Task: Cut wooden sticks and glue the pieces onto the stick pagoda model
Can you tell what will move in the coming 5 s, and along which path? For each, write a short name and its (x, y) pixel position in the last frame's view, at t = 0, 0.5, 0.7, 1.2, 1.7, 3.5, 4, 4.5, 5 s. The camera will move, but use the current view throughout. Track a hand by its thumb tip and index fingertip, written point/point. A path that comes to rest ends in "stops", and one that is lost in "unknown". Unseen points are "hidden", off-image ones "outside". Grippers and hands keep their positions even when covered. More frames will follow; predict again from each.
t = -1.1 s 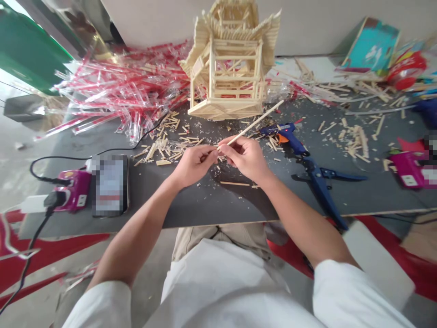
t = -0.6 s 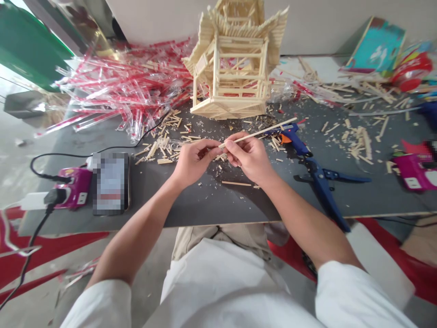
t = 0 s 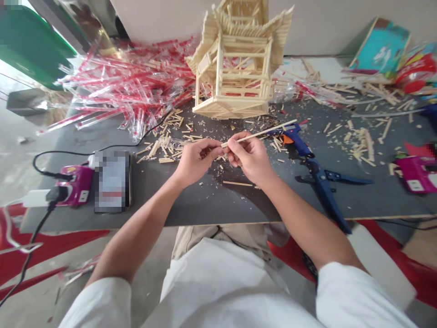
long wooden stick: (258, 133) (258, 132) (259, 133) (260, 133) (261, 132) (250, 130) (257, 137) (252, 139) (253, 140)
blue cutting shears: (324, 184) (324, 184) (324, 184) (324, 184) (324, 184) (275, 186) (242, 170) (238, 169) (236, 163)
right hand: (228, 140)/(230, 144) (229, 139)/(230, 144) (228, 140)/(230, 144) (229, 139)/(231, 143) (224, 143)/(230, 146) (281, 190)/(282, 203) (245, 170)/(247, 189) (240, 168)/(241, 189) (236, 168)/(241, 186)

